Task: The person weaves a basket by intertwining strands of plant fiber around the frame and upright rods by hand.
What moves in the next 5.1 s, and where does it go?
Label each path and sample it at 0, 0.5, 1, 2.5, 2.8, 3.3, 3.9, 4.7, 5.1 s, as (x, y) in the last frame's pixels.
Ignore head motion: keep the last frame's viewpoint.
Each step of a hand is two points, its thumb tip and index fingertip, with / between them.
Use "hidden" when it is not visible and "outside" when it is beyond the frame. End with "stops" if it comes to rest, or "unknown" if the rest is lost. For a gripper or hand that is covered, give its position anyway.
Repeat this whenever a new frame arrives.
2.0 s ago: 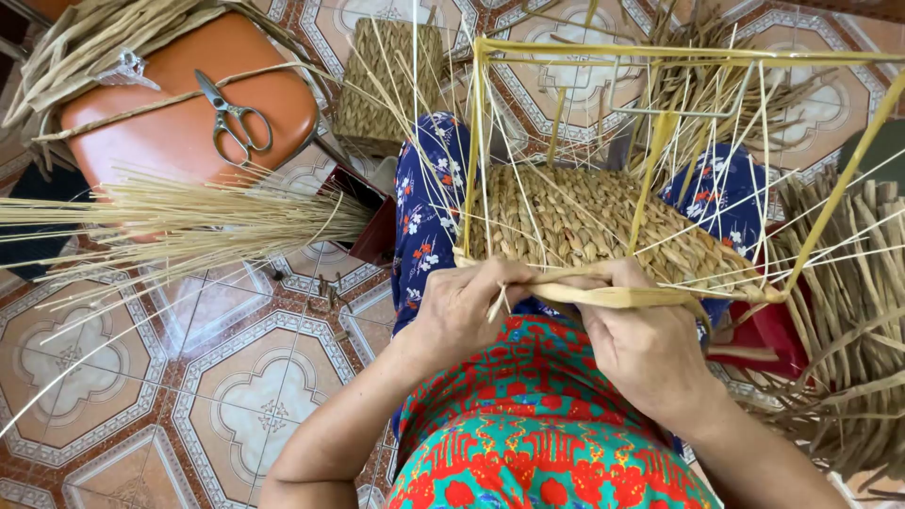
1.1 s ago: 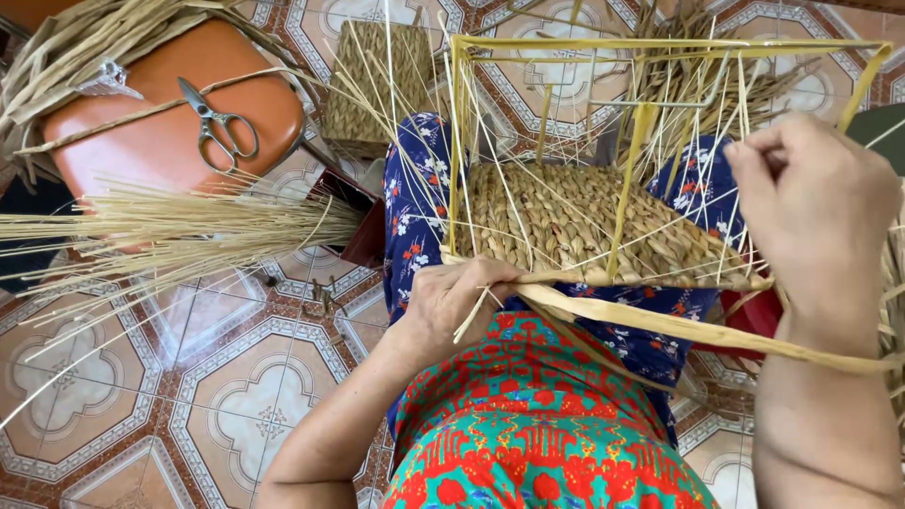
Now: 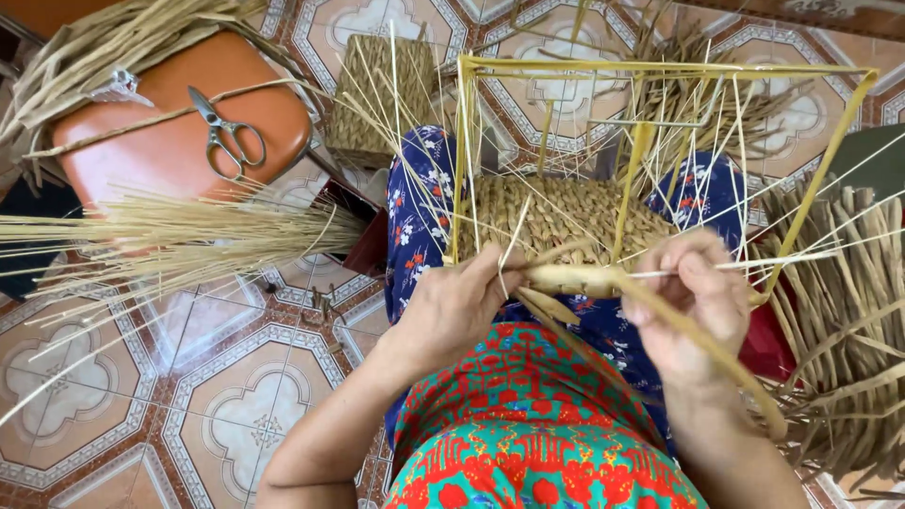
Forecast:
flat dried fiber strand: (672, 314) (713, 253) (726, 255) (731, 311) (739, 358) (739, 275) (741, 167) (727, 301) (724, 305)
left hand: (516, 279)/(516, 264) (527, 285)/(541, 271) (544, 287)/(548, 268) (547, 292)/(548, 280) (532, 292)/(546, 273) (540, 285)/(544, 272) (539, 279)/(542, 262) (567, 275)/(562, 277) (556, 270)/(559, 255)
right hand: (696, 261)/(670, 275) (575, 293)/(583, 260) (574, 298)/(577, 279) (607, 281)/(597, 270) (552, 280)/(550, 243) (573, 285)/(581, 272) (591, 285)/(594, 271) (592, 301)/(594, 280) (596, 346)/(623, 309)

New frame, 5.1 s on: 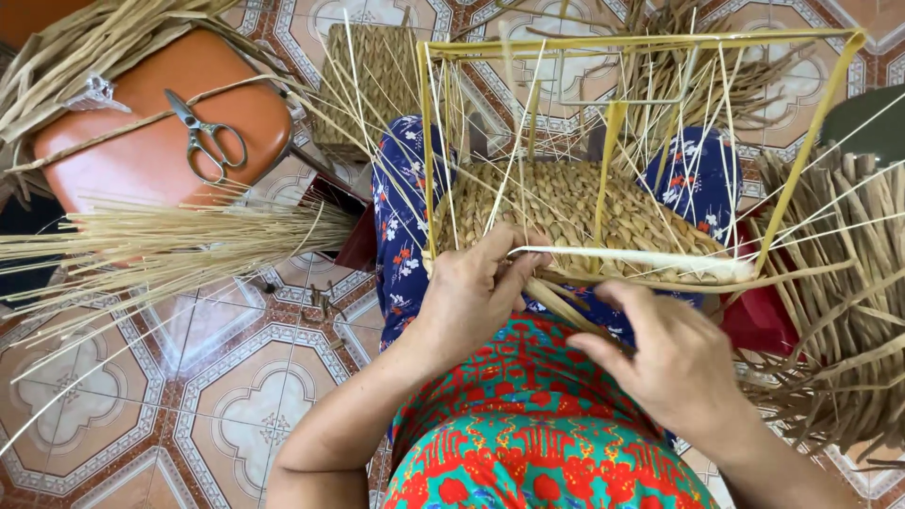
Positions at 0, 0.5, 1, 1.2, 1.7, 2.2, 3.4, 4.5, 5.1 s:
woven basket with yellow wire frame: (571, 195) (576, 203) (576, 198) (576, 198) (578, 193) (586, 195) stops
flat dried fiber strand: (707, 287) (683, 305) (647, 313) (625, 327) (647, 273) (645, 271) (772, 258) (604, 156) (709, 280)
left hand: (537, 261)/(540, 245) (540, 299)/(564, 272) (537, 277)/(540, 262) (525, 286)/(536, 264) (569, 267)/(563, 254) (567, 271)/(565, 259) (590, 286)/(581, 282) (587, 255)/(583, 251) (565, 304)/(528, 282)
right hand: (583, 335)/(608, 295) (609, 315)/(595, 296) (590, 306)/(579, 272) (564, 280)/(553, 244) (668, 306)/(650, 277) (597, 290)/(604, 264) (612, 258)/(607, 235) (611, 197)/(618, 141) (734, 270)/(727, 259)

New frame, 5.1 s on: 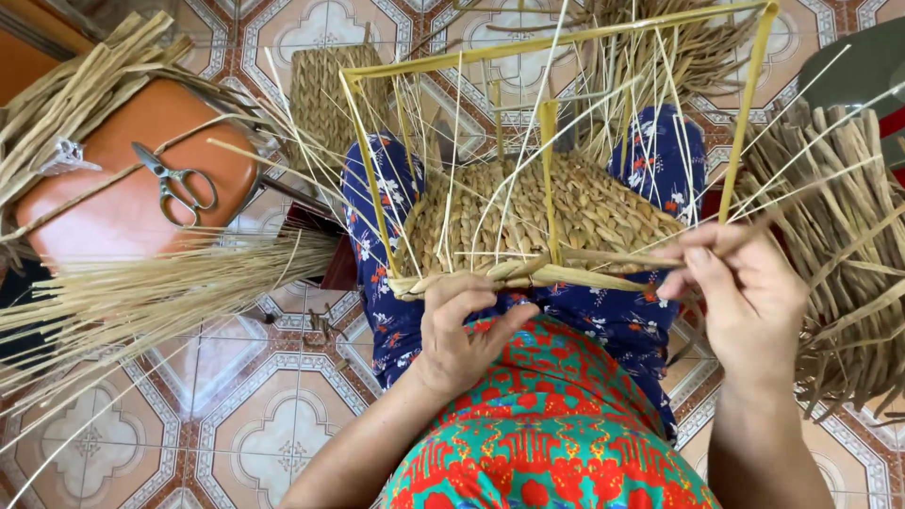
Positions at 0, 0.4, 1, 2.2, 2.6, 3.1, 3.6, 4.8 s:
woven basket with yellow wire frame: (537, 195) (550, 185) (569, 184) (552, 186) stops
flat dried fiber strand: (679, 259) (730, 320) (690, 285) (688, 279) (706, 289) hidden hidden (712, 224)
long dried fiber strand: hidden hidden (886, 218) (833, 173) (625, 267) (662, 301) (645, 291) (590, 278)
left hand: (532, 308)/(487, 294) (545, 279)/(551, 256) (588, 277)/(549, 228) (573, 304)/(573, 275) (635, 296)/(659, 285) (631, 301)/(644, 282) (549, 280)/(542, 272) (549, 247)/(543, 252)
right hand: (696, 248)/(688, 238) (717, 318)/(707, 316) (821, 223)/(810, 213) (843, 219)/(829, 208) (692, 338)/(668, 306) (665, 315)/(682, 266) (652, 301)/(658, 263) (584, 255)/(585, 243)

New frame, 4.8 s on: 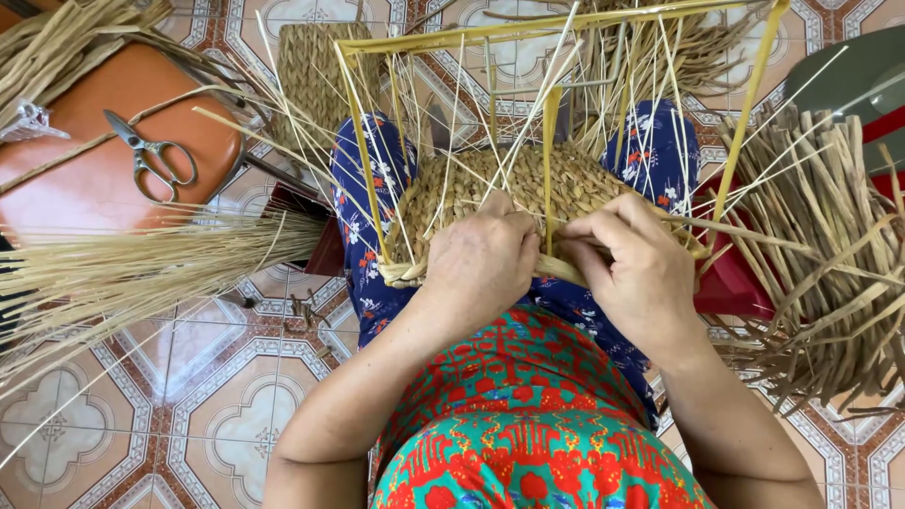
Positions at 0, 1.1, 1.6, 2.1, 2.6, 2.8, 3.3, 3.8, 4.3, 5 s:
flat dried fiber strand: (693, 222) (683, 215) (679, 180) (671, 271) hidden hidden hidden hidden hidden hidden
long dried fiber strand: (573, 271) (561, 285) (563, 281) (594, 301) (742, 251) (685, 283) (667, 282) (666, 288) (662, 283) (655, 276)
left hand: (533, 239)/(528, 244) (526, 241)/(526, 247) (531, 295)/(530, 239) (526, 309)/(567, 251) (562, 274)/(563, 257) (559, 284)/(563, 264) (559, 283)/(563, 265) (560, 278)/(564, 263) (560, 277)/(563, 263) (550, 277)/(555, 255)
right hand: (567, 249)/(569, 236) (559, 260)/(562, 247) (574, 278)/(585, 254) (602, 319)/(616, 295) (712, 409)/(707, 374) (634, 299)/(622, 273) (582, 273)/(574, 235) (590, 275)/(586, 248) (581, 281)/(578, 248) (572, 272)/(572, 251)

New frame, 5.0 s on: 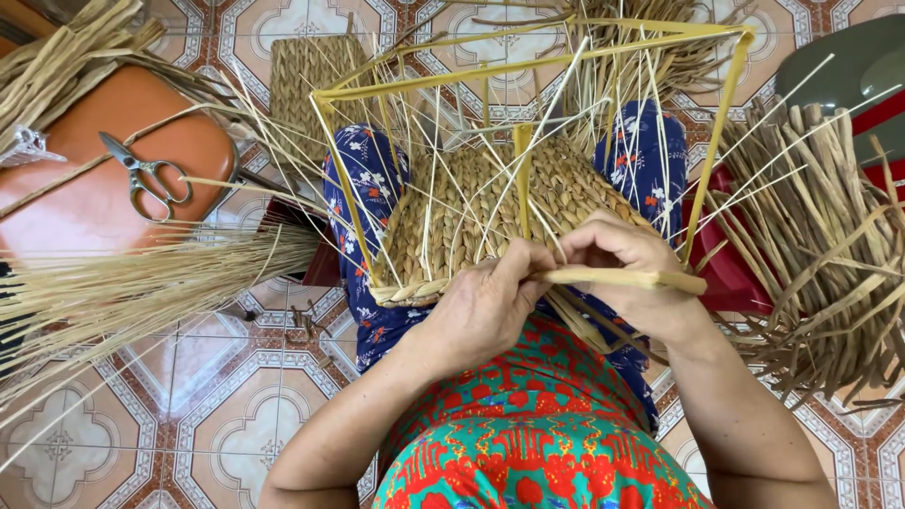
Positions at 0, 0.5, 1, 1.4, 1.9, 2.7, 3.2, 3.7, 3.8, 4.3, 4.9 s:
long dried fiber strand: (643, 279) (699, 289) (622, 287) (628, 291) (653, 242) (716, 282) (649, 277) (664, 273) (673, 261) (677, 260) (774, 330)
left hand: (540, 282)/(543, 261) (553, 273)/(555, 261) (565, 270)/(567, 259) (549, 265)/(549, 256) (573, 273)/(560, 261) (576, 279)/(584, 262) (570, 278)/(587, 241) (593, 281)/(596, 261) (592, 273)/(590, 261) (601, 276)/(591, 263) (591, 285)/(597, 272)
right hand: (563, 275)/(561, 254) (694, 307)/(668, 310) (619, 302)/(631, 272) (590, 345)/(603, 311) (637, 302)/(627, 279) (714, 292)/(698, 292) (627, 288)/(644, 264) (642, 290)/(649, 273) (634, 306)/(649, 287) (689, 290)/(687, 271) (617, 276)/(616, 247)

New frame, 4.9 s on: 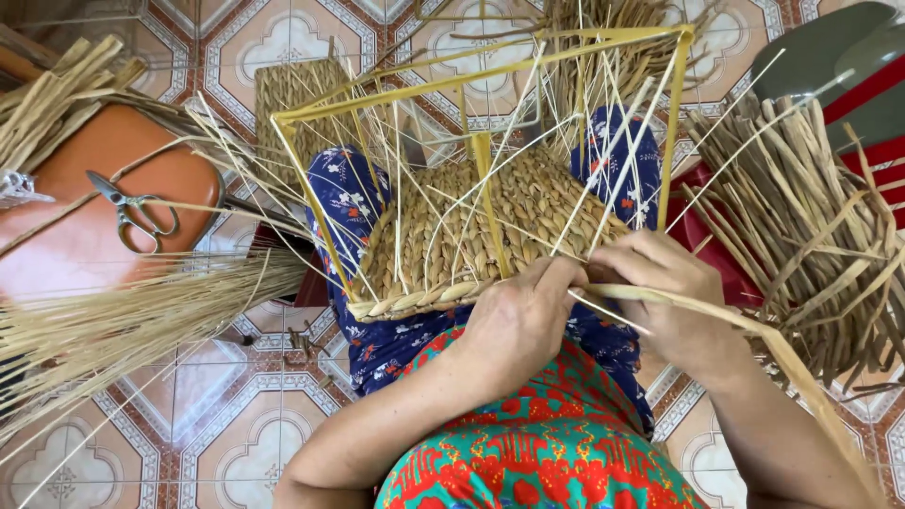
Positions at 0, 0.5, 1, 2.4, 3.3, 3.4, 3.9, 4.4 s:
long dried fiber strand: (749, 325) (758, 331) (738, 289) (667, 274) (716, 253) (754, 239) (756, 225) (694, 272)
left hand: (570, 290)/(574, 278) (579, 281)/(573, 268) (574, 257)/(571, 246) (597, 277)/(592, 269) (604, 251)/(602, 235) (608, 252)/(607, 244) (580, 276)/(576, 248) (603, 279)/(611, 254)
right hand: (596, 279)/(592, 251) (615, 258)/(622, 240) (653, 301)/(635, 290) (676, 297)/(675, 272) (731, 279)/(706, 273) (709, 276)/(694, 254) (662, 268)/(679, 248) (703, 286)/(709, 273)

